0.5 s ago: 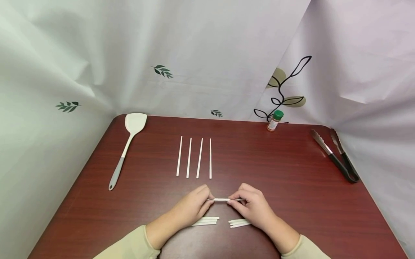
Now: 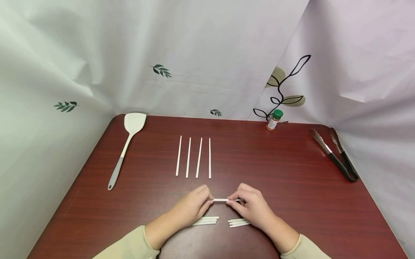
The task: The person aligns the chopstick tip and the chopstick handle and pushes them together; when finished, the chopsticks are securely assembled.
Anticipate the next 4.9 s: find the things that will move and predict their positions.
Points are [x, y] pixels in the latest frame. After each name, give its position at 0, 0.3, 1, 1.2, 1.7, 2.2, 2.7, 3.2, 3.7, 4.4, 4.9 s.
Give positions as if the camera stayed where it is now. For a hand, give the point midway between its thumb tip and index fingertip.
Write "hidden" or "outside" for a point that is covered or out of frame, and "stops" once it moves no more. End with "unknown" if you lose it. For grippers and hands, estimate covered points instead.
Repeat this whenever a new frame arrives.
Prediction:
white chopstick: [220, 200] [221, 200] [225, 193] [227, 190] [230, 184] [232, 170] [227, 163] [223, 159] stops
left hand: [210, 204] [210, 205] [213, 201] [215, 203] [218, 206] [228, 192] [226, 186] [223, 180] stops
right hand: [225, 205] [224, 205] [236, 190] [240, 182] [238, 167] [231, 155] [223, 146] [219, 145] [217, 144] [219, 140] [228, 145]

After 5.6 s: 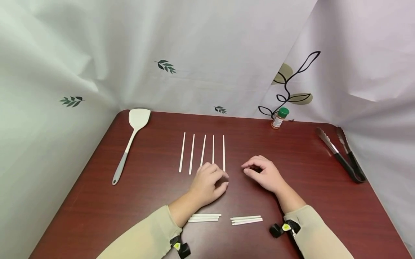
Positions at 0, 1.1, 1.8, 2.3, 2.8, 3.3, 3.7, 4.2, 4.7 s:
white chopstick handle: [207, 215] [207, 215] [208, 215] [208, 215] [209, 214] [208, 211] [208, 199] [214, 192] [218, 193]
white chopstick tip: [246, 217] [246, 217] [246, 219] [247, 219] [247, 218] [256, 197] [258, 187] [253, 180] [246, 191]
left hand: [224, 183] [212, 214] [213, 222] [213, 221] [214, 221] [212, 216] [212, 204] [219, 195] [222, 196]
right hand: [242, 170] [234, 220] [234, 227] [235, 227] [236, 226] [246, 199] [248, 185] [242, 180] [233, 192]

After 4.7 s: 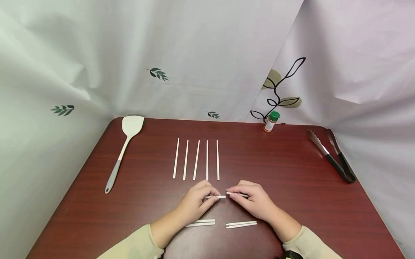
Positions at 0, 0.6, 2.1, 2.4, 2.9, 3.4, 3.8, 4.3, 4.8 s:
white chopstick handle: [212, 197] [213, 199] [211, 199] [211, 199] [213, 197] [214, 199] [214, 200] [216, 197] [222, 198]
white chopstick tip: [240, 194] [239, 198] [238, 199] [237, 200] [239, 193] [238, 187] [239, 187] [242, 183] [244, 178]
left hand: [216, 200] [217, 203] [216, 203] [217, 204] [215, 199] [217, 204] [215, 204] [216, 205] [217, 208]
right hand: [227, 196] [225, 201] [224, 203] [224, 204] [229, 199] [232, 188] [233, 186] [236, 182] [243, 176]

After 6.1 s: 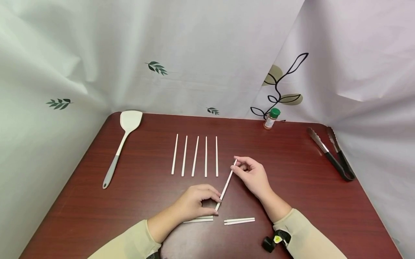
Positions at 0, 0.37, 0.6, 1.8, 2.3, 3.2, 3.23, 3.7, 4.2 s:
white chopstick handle: [221, 198] [221, 198] [222, 198] [232, 171] [229, 169] stops
white chopstick tip: [231, 173] [231, 173] [231, 173] [232, 148] stops
left hand: [217, 211] [217, 211] [219, 211] [231, 181] [230, 179] [230, 177] [230, 177] [229, 177] [227, 179]
right hand: [231, 164] [231, 165] [231, 164] [229, 142] [225, 142] [231, 139] [231, 140] [233, 146] [236, 160]

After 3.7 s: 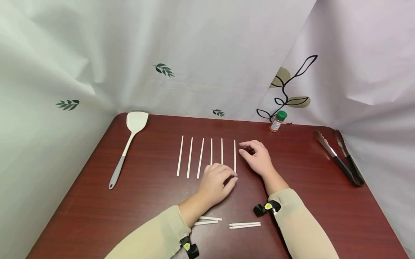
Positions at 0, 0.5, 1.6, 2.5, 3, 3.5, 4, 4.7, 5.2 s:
white chopstick handle: [209, 218] [209, 218] [209, 218] [205, 216] [205, 213] [207, 210] [207, 206] [214, 210] [217, 211]
white chopstick tip: [244, 224] [244, 224] [244, 224] [245, 221] [245, 223] [248, 217] [248, 211] [248, 210] [245, 216]
left hand: [234, 179] [233, 182] [213, 211] [210, 222] [210, 220] [210, 216] [210, 211] [218, 215] [223, 214]
right hand: [238, 148] [242, 162] [243, 207] [236, 227] [238, 229] [239, 225] [235, 215] [235, 214] [232, 218]

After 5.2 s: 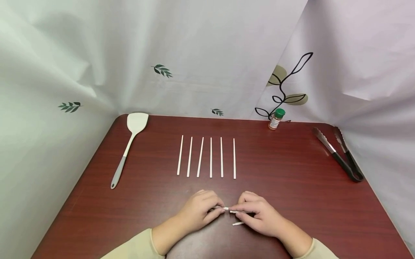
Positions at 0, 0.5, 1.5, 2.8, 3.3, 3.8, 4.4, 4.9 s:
white chopstick handle: [217, 208] [218, 209] [221, 208] [224, 204] [231, 205] [237, 208] [243, 192] [249, 182]
white chopstick tip: [244, 212] [244, 211] [246, 209] [250, 198] [253, 184] [250, 181] [247, 164] [247, 157]
left hand: [222, 211] [223, 213] [224, 212] [225, 208] [230, 216] [235, 219] [243, 202] [249, 192]
right hand: [232, 215] [232, 215] [232, 213] [242, 198] [256, 179] [252, 176] [245, 158] [245, 147]

